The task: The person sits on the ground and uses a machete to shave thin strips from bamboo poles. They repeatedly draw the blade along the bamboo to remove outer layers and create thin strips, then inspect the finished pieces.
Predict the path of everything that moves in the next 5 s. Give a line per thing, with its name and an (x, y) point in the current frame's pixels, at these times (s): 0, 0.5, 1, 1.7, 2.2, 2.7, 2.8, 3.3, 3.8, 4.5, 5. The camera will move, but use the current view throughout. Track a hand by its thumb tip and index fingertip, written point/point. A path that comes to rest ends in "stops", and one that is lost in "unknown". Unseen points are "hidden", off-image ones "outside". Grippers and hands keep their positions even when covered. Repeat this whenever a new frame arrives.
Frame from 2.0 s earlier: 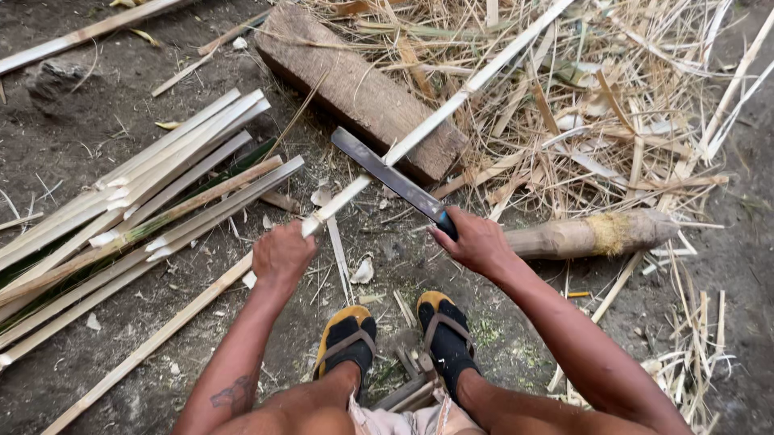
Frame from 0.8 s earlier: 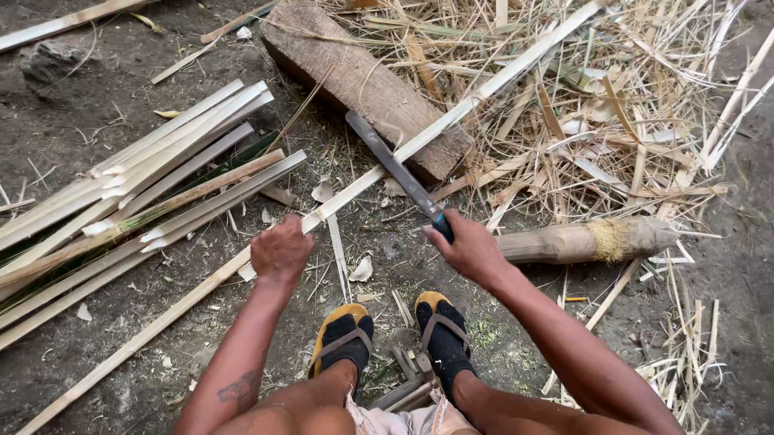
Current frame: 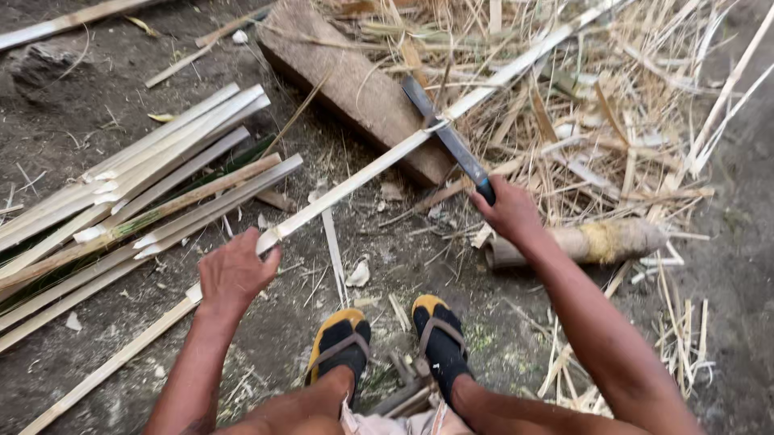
machete with blue-black handle: (450, 139) (427, 157) (370, 200) (443, 148) (390, 175) (470, 130) (423, 158) (382, 206) (429, 154) (443, 144) (435, 145)
long pale bamboo strip: (417, 140) (401, 148) (402, 156) (385, 167) (365, 179) (345, 186) (321, 204) (306, 230) (316, 221) (314, 225) (317, 227)
ragged split layer of bamboo: hidden hidden hidden hidden (333, 199) (338, 171) (333, 167) (292, 227) (261, 238) (270, 248) (256, 234)
left hand: (273, 251)/(255, 255) (286, 235)/(282, 238) (283, 244)/(271, 257) (322, 225)/(312, 232) (269, 241)/(267, 257) (301, 227)/(289, 227) (338, 206)/(328, 205) (291, 239)/(282, 255) (277, 253)/(270, 263) (318, 230)/(303, 233) (290, 265)/(276, 271)
right hand: (471, 195)/(490, 193) (442, 214)/(458, 194) (414, 242)/(431, 224) (468, 223)/(477, 213) (448, 227)/(451, 211) (494, 204)/(503, 186) (460, 220)/(467, 207) (458, 226)/(455, 211) (464, 215)/(466, 204) (474, 220)/(481, 205) (479, 213)/(484, 196)

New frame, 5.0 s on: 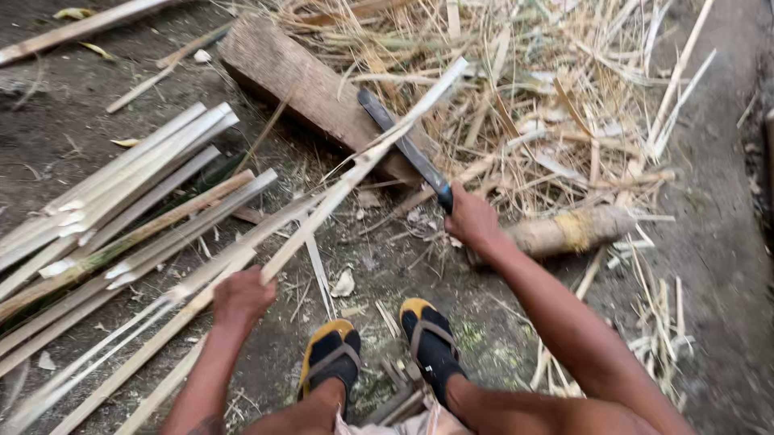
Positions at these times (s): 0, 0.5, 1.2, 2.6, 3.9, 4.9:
machete with blue-black handle: (409, 151) (396, 162) (435, 141) (452, 182) (437, 209) (459, 207)
long pale bamboo strip: (296, 242) (276, 263) (259, 286) (250, 267) stops
ragged split layer of bamboo: (236, 254) (260, 244) (264, 234) (241, 255) (321, 231) (455, 99)
left hand: (274, 282)/(260, 290) (295, 255)/(287, 258) (286, 266)/(285, 272) (236, 254)/(225, 257) (319, 250)/(309, 247) (439, 60)/(396, 44)
right hand: (457, 214)/(461, 197) (441, 227)/(443, 207) (462, 204)/(474, 187) (436, 235)/(448, 233) (437, 258)/(444, 264) (441, 250)/(440, 259)

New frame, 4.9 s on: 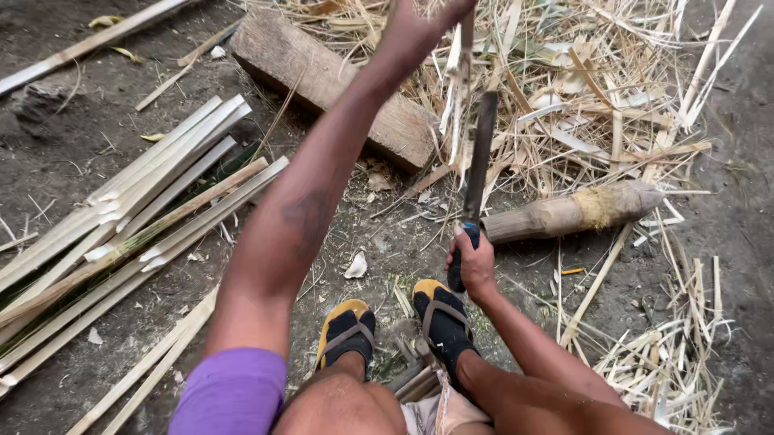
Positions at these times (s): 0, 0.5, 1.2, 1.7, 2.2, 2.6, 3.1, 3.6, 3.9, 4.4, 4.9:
machete with blue-black handle: (475, 187) (486, 157) (428, 154) (419, 156) (400, 155) (432, 125) (462, 87) (480, 79) (364, 199) (445, 116) (499, 69)
long pale bamboo strip: (181, 344) (292, 206) (361, 142) (374, 144) (366, 158) (363, 163) (354, 174) (347, 183) (374, 151) (361, 171) (355, 187)
ragged split layer of bamboo: (460, 73) (478, 61) stops
left hand: (445, 34)/(403, 22) (290, 219)/(294, 209) (298, 214)/(300, 211) (332, 210)/(325, 219) (322, 220)/(314, 237) (290, 246)/(285, 258) (273, 261)/(264, 274) (277, 259)/(274, 269) (333, 213)/(329, 231) (299, 248)/(294, 260) (272, 282)/(266, 298)
right hand: (457, 232)/(457, 241) (476, 184)/(480, 191) (463, 213)/(479, 186) (450, 208)/(463, 202) (433, 213)/(448, 200) (451, 188)/(469, 175) (486, 147)/(505, 144) (498, 142)/(514, 142) (411, 235)/(423, 219) (460, 178)/(477, 177) (511, 127)/(529, 127)

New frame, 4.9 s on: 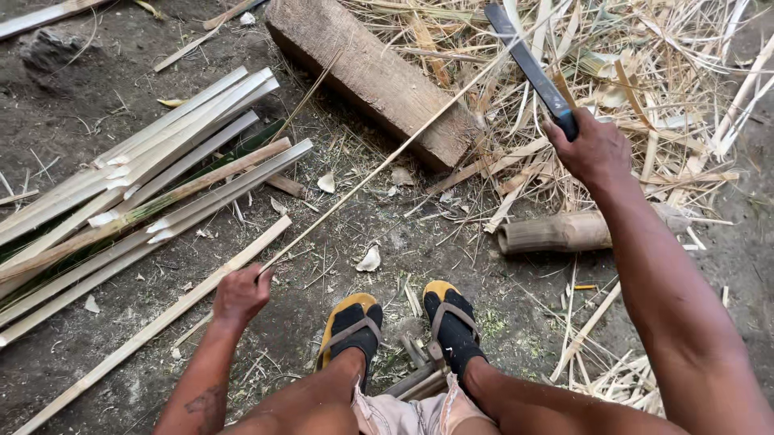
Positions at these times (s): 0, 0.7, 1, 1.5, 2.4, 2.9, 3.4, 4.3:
machete with blue-black handle: (535, 73) (385, 200) (470, 114) (511, 84) (386, 196) (360, 199) (389, 182) (438, 132)
long pale bamboo strip: (369, 178) (411, 144) (387, 166) (376, 176) (392, 160) (365, 172) (373, 165) (365, 189)
left hand: (274, 265)/(266, 282) (348, 213)/(348, 229) (308, 240)/(307, 256) (277, 266)/(275, 285) (331, 214)/(325, 227) (323, 210)/(321, 223) (287, 245)/(284, 260) (361, 199)/(356, 217)
right hand: (539, 135)/(557, 136) (435, 242)/(441, 214) (481, 179)/(499, 174) (515, 151)/(532, 155) (449, 224)/(460, 213) (428, 242)/(440, 226) (450, 217)/(464, 210) (454, 207)/(467, 199)

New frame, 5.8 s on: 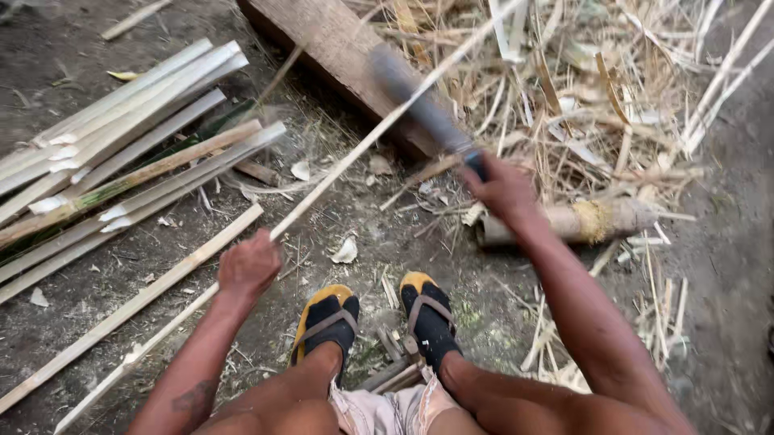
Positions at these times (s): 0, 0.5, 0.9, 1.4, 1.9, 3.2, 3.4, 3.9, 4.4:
machete with blue-black handle: (431, 116) (463, 98) (369, 167) (460, 111) (468, 95) (393, 159) (396, 144) (537, 70) (373, 180)
long pale bamboo strip: (302, 207) (285, 212) (308, 196) (327, 186) (270, 219) (302, 204) (295, 213) (253, 245) (311, 216)
thin curled bamboo shaving: hidden (347, 123) (333, 100) (381, 164) (278, 110) stops
left hand: (280, 234)/(273, 250) (249, 243)/(247, 250) (292, 219)/(298, 229) (365, 171)/(352, 166) (281, 214)/(271, 222) (311, 202)/(303, 217) (313, 205)/(305, 221) (259, 246)/(251, 256) (321, 206)/(320, 218)
right hand: (452, 181)/(463, 165) (475, 162)/(492, 158) (426, 209)/(432, 195) (474, 171)/(492, 163) (476, 152)/(495, 153) (432, 216)/(440, 201) (430, 206)/(444, 191) (527, 133)/(539, 138) (414, 234)/(424, 211)

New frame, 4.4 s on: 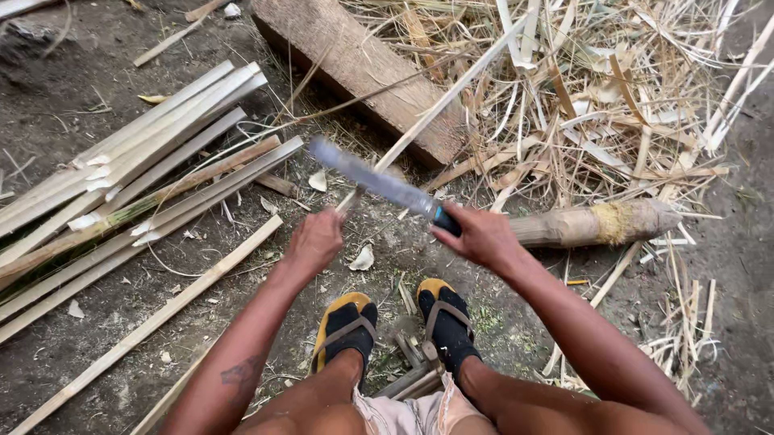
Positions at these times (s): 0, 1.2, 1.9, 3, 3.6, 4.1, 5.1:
machete with blue-black handle: (387, 187) (434, 136) (374, 210) (386, 195) (490, 150) (455, 146) (456, 198)
long pale bamboo strip: (327, 225) (286, 242) (306, 230) (305, 235) (284, 217) stops
thin curled bamboo shaving: (290, 123) (290, 123) (290, 123) (290, 123) (290, 123) (269, 60) hidden
left hand: (336, 214)/(335, 226) (296, 236)/(302, 248) (330, 211)/(322, 227) (291, 249)/(284, 260) (260, 172)/(245, 143) (202, 87)/(208, 82) (475, 117)/(478, 113)
right hand: (429, 240)/(438, 216) (458, 199)/(471, 185) (430, 239)/(437, 222) (448, 226)/(456, 205) (491, 195)/(490, 206) (459, 212)/(462, 199) (444, 251)/(454, 260)

